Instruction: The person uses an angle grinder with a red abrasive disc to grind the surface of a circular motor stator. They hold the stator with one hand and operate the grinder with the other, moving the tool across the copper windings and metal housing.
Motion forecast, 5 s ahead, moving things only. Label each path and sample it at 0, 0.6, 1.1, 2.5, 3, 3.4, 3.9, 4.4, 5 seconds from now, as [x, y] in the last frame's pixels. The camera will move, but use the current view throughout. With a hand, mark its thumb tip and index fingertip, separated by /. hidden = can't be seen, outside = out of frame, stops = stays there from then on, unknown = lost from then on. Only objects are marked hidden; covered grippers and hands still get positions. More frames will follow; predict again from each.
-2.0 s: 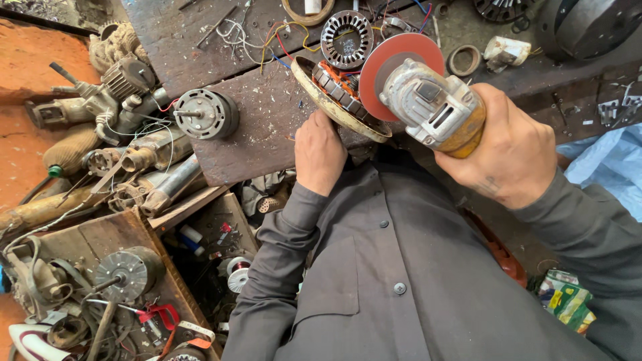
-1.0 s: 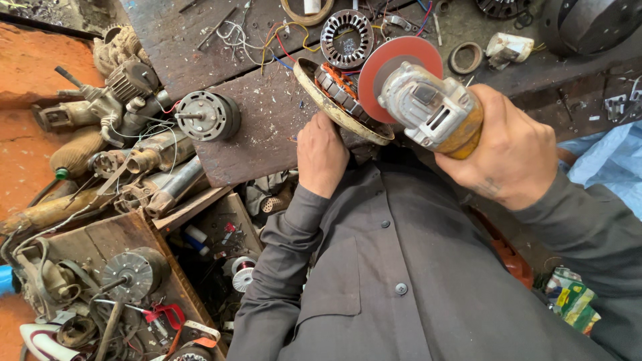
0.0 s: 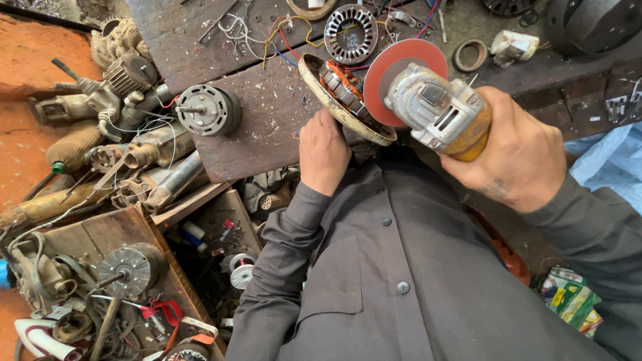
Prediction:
angle grinder with red disc: [430, 102] [433, 105] [458, 93] [425, 108] [423, 111] [423, 111] [430, 105] [425, 108] [419, 109]
left hand: [334, 127]/[334, 114] [335, 127]/[331, 116] [352, 140]/[284, 84] [390, 151]/[317, 63] [390, 152]/[319, 62] [389, 149]/[318, 63] [385, 136]/[315, 65] stops
right hand: [442, 152]/[478, 92] [443, 151]/[480, 94] [456, 143]/[506, 87] [442, 156]/[470, 98] [441, 158]/[468, 97] [441, 159]/[468, 98] [443, 154]/[473, 93] [441, 157]/[469, 95] [440, 158]/[466, 96]

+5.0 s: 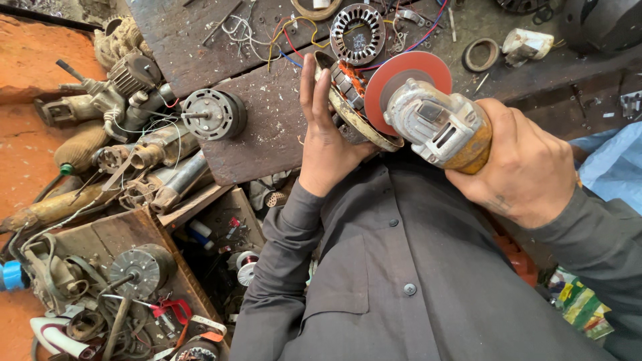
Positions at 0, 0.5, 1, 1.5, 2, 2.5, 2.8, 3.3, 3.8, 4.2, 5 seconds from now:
angle grinder with red disc: [428, 114] [428, 116] [427, 115] [429, 113] [430, 113] [430, 115] [430, 113] [489, 97] [520, 84] [510, 85] [466, 99]
left hand: [391, 137]/[322, 71] [387, 139]/[324, 71] [386, 139]/[323, 74] [390, 141]/[324, 75] [388, 141]/[324, 74] [388, 141]/[323, 74] [387, 139]/[323, 75] [369, 132]/[322, 77] [346, 125]/[328, 112] [340, 126]/[330, 123] [349, 132]/[340, 125]
right hand: [450, 164]/[478, 102] [450, 163]/[478, 103] [451, 160]/[479, 101] [449, 160]/[479, 100] [450, 160]/[481, 99] [450, 161]/[480, 101] [449, 161]/[479, 100] [479, 155]/[545, 89] [496, 142]/[577, 84] [493, 144]/[566, 82] [468, 156]/[519, 91]

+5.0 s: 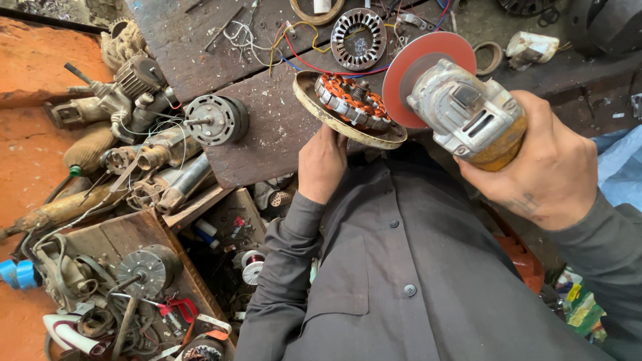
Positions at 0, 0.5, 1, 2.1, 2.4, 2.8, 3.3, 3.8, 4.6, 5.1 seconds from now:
angle grinder with red disc: [457, 101] [459, 100] [464, 100] [472, 105] [466, 105] [470, 106] [461, 99] [466, 100] [455, 106] [456, 110]
copper-wound stator in round metal housing: [350, 107] [352, 111] [351, 111] [359, 118] [365, 124] [377, 131] [376, 116] [373, 103] [370, 103] [363, 103]
left hand: [345, 133]/[336, 127] [346, 135]/[336, 132] [346, 139]/[332, 121] [386, 149]/[323, 71] [390, 155]/[324, 78] [397, 166]/[341, 82] [402, 153]/[343, 69] [398, 143]/[333, 65] [399, 142]/[335, 66] [385, 151]/[313, 63]
right hand: [461, 158]/[509, 94] [461, 158]/[510, 94] [464, 157]/[515, 94] [473, 161]/[529, 95] [472, 162]/[527, 94] [473, 161]/[529, 95] [469, 154]/[521, 88] [475, 155]/[521, 89] [472, 157]/[510, 91] [470, 153]/[513, 96]

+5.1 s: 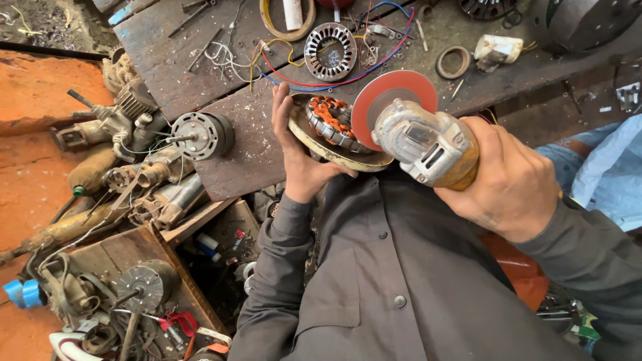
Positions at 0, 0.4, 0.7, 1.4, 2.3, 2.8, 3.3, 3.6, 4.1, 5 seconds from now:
angle grinder with red disc: [417, 133] [408, 139] [407, 139] [407, 138] [406, 140] [406, 140] [412, 136] [408, 137] stops
right hand: [435, 172]/[464, 119] [429, 175]/[454, 123] [428, 175]/[453, 123] [429, 176]/[451, 123] [428, 177]/[449, 124] [429, 177]/[450, 125] [434, 177]/[457, 122] [430, 177]/[452, 123] stops

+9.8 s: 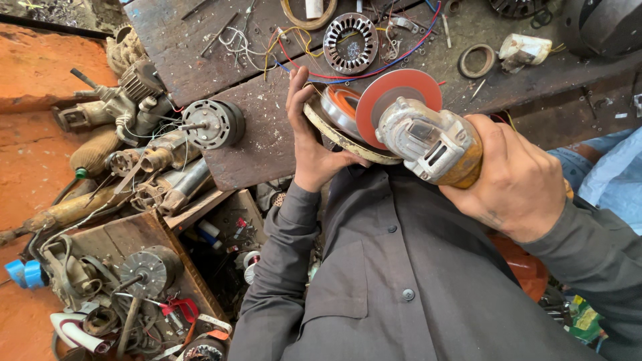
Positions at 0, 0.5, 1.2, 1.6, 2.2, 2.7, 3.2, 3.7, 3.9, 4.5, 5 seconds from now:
angle grinder with red disc: [419, 130] [420, 129] [419, 129] [462, 105] [506, 85] [505, 84] [512, 75] stops
copper-wound stator in round metal housing: [345, 119] [345, 119] [348, 120] [350, 121] [318, 130] [307, 120] [308, 105] [310, 101] [312, 102] stops
right hand: [439, 170]/[470, 116] [440, 170]/[470, 115] [441, 172]/[467, 114] [463, 160]/[516, 97] [483, 148]/[558, 91] [480, 149]/[559, 92] [483, 143]/[564, 91] stops

